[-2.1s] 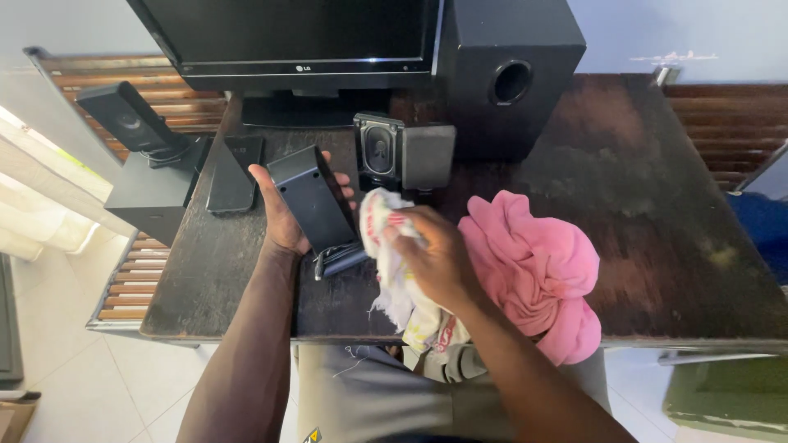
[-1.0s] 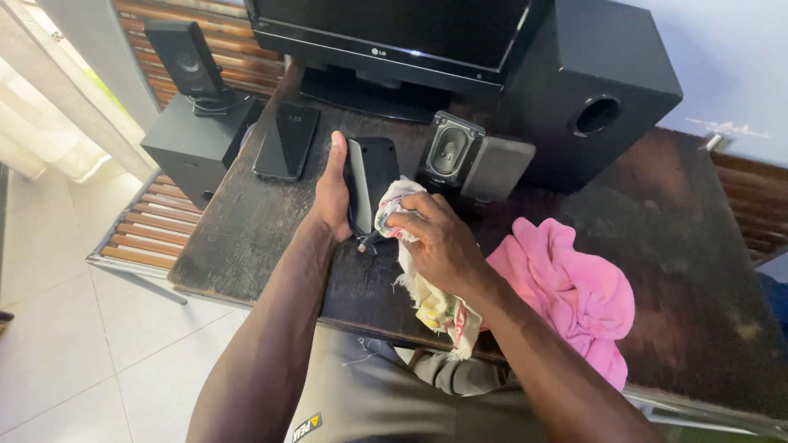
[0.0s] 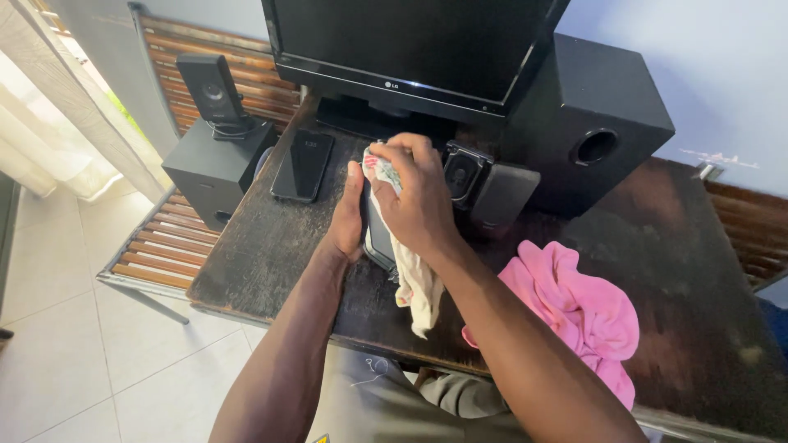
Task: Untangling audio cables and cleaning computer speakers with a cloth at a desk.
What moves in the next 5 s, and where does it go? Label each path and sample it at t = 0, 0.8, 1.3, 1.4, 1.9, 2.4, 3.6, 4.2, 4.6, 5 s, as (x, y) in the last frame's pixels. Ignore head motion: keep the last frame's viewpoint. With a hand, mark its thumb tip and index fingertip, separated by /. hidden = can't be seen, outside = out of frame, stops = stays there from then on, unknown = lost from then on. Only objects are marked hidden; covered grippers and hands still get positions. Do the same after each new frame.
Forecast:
small black speaker with cable: (376, 228) (388, 242) (394, 213) (389, 210) (381, 207) (401, 206) (383, 203) (363, 199) (359, 184) (380, 213)
white printed rag: (406, 252) (419, 244) (433, 243) (428, 239) (410, 238) (440, 264) (444, 311) (442, 318) (408, 290) (420, 306)
left hand: (347, 167)/(394, 171) (371, 204)/(405, 161) (413, 243)/(399, 171) (409, 241)/(396, 174) (415, 234)/(394, 171) (405, 228)/(398, 182) (368, 198)/(376, 181) (331, 186)/(361, 176) (345, 186)/(377, 187) (332, 168)/(393, 175)
right hand: (378, 183)/(375, 162) (405, 202)/(405, 179) (414, 189)/(420, 171) (410, 211)/(414, 186) (393, 205)/(399, 185) (459, 203)/(455, 199) (438, 253)/(440, 248) (454, 263)/(455, 251) (388, 247)/(393, 222) (409, 253)/(425, 238)

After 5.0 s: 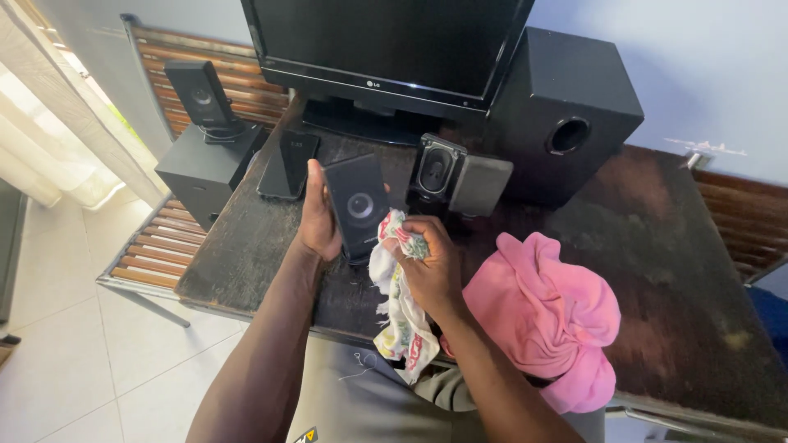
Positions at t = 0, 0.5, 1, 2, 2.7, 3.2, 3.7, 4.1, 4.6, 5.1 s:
small black speaker with cable: (358, 206) (351, 173) (348, 174) (355, 194) (350, 183) (356, 185) (353, 193) (344, 192) (361, 171) hidden
white printed rag: (398, 295) (362, 250) (330, 252) (389, 269) (387, 253) (394, 251) (412, 271) (415, 265) stops
pink cloth: (544, 315) (544, 315) (544, 315) (544, 315) (544, 315) (544, 315) (544, 315) (514, 310) (346, 238) (318, 197)
left hand: (308, 162)/(371, 168) (307, 155)/(364, 163) (305, 168)/(361, 182) (303, 165)/(350, 158) (301, 163)/(350, 159) (310, 162)/(358, 161) (306, 164)/(353, 160) (297, 161)/(343, 154) (313, 192)/(351, 172) (309, 200)/(321, 150)
right hand: (386, 244)/(402, 228) (365, 237)/(349, 212) (342, 239)/(327, 205) (416, 236)/(420, 217) (366, 267)/(356, 242) (362, 263)/(351, 246) (455, 247)/(451, 230) (529, 308)/(562, 269) (337, 256)/(338, 206) (305, 214)/(311, 162)

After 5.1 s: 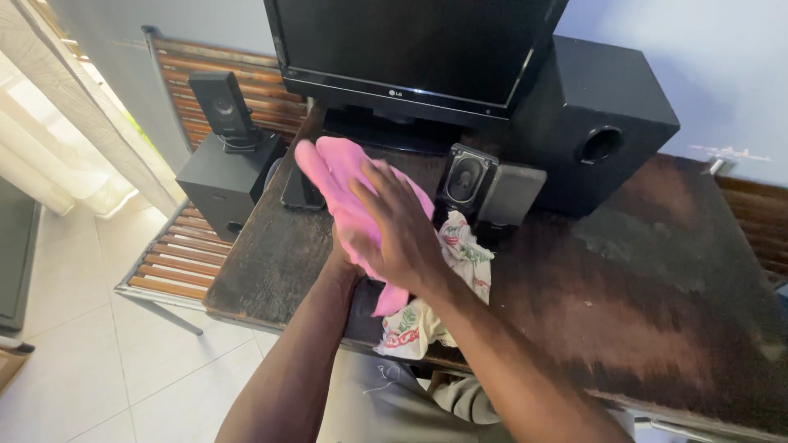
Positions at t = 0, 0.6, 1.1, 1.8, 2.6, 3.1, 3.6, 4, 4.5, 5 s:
small black speaker with cable: hidden hidden (381, 214) (398, 252) (401, 241) (373, 223) (354, 207) (352, 204) (355, 227) (347, 216)
pink cloth: (359, 212) (369, 199) (473, 287) (425, 232) (458, 262) (417, 256) (418, 246) (405, 258) (483, 253) (413, 277)
left hand: (349, 214)/(361, 163) (369, 203)/(364, 183) (332, 179)/(378, 174) (402, 220)/(396, 190) (416, 260)/(389, 216) (326, 207)/(355, 214) (397, 251)/(378, 222) (314, 208)/(371, 196) (305, 202)/(344, 189) (307, 207)/(348, 198)
right hand: (348, 229)/(355, 176) (365, 200)/(360, 157) (505, 245)/(502, 225) (396, 178)/(403, 163) (432, 192)/(440, 191) (429, 204)/(398, 198) (412, 203)/(412, 173) (369, 270)/(391, 231) (514, 240)/(504, 224) (378, 295)/(397, 236)

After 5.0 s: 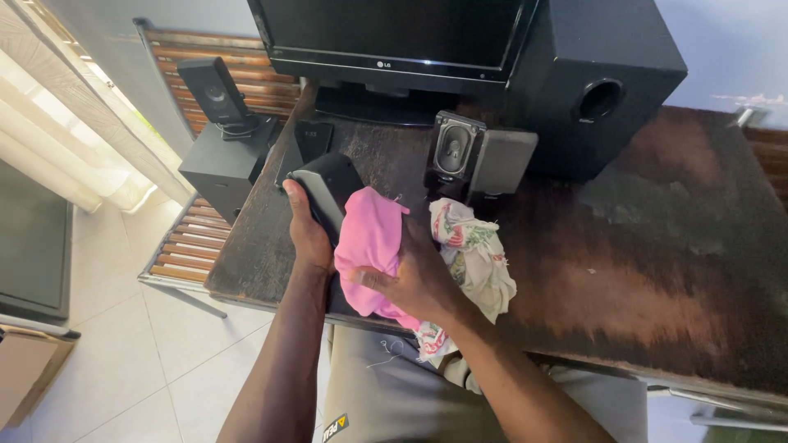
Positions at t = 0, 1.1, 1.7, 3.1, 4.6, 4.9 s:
small black speaker with cable: (327, 194) (337, 207) (331, 205) (334, 206) (391, 231) (372, 206)
pink cloth: (372, 252) (393, 255) (417, 246) (407, 230) (418, 220) (413, 234)
left hand: (283, 189)/(330, 176) (291, 197)/(330, 174) (269, 190)/(333, 172) (279, 185)/(335, 165) (374, 222)/(379, 168) (354, 197)/(374, 164)
right hand: (351, 272)/(369, 212) (386, 259)/(382, 226) (423, 236)/(420, 218) (392, 236)/(396, 210) (409, 152)/(404, 151) (415, 192)/(427, 166)

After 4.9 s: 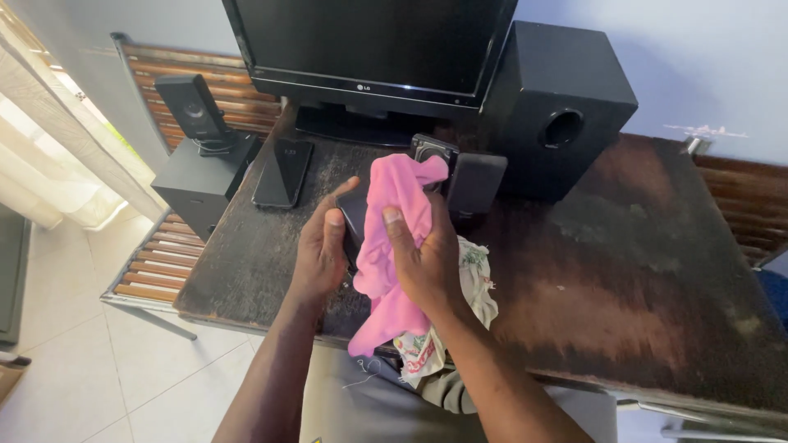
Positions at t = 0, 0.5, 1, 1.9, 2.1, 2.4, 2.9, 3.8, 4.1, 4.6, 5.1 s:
small black speaker with cable: (353, 221) (354, 213) (364, 222) (377, 222) (361, 227) (379, 219) (342, 214) (351, 198) (373, 206) (376, 227) (380, 248)
pink cloth: (393, 249) (385, 281) (400, 228) (394, 282) (401, 239) (406, 271) (399, 272) (378, 247) (394, 254) (377, 275) (487, 274)
left hand: (336, 213)/(355, 182) (368, 233)/(349, 199) (396, 248)/(370, 195) (398, 257)/(372, 200) (396, 258)/(375, 201) (391, 257)/(375, 208) (299, 183)/(343, 180) (355, 206)/(361, 171) (398, 227)/(373, 171) (345, 231)/(356, 182) (326, 224)/(371, 200)
right hand: (394, 208)/(405, 184) (402, 218)/(395, 208) (400, 183)/(390, 168) (413, 216)/(398, 216) (420, 189)/(402, 171) (412, 218)/(416, 196) (403, 219)/(414, 201) (374, 232)/(404, 187) (398, 250)/(412, 219) (372, 204)/(387, 177) (529, 222)/(520, 211)

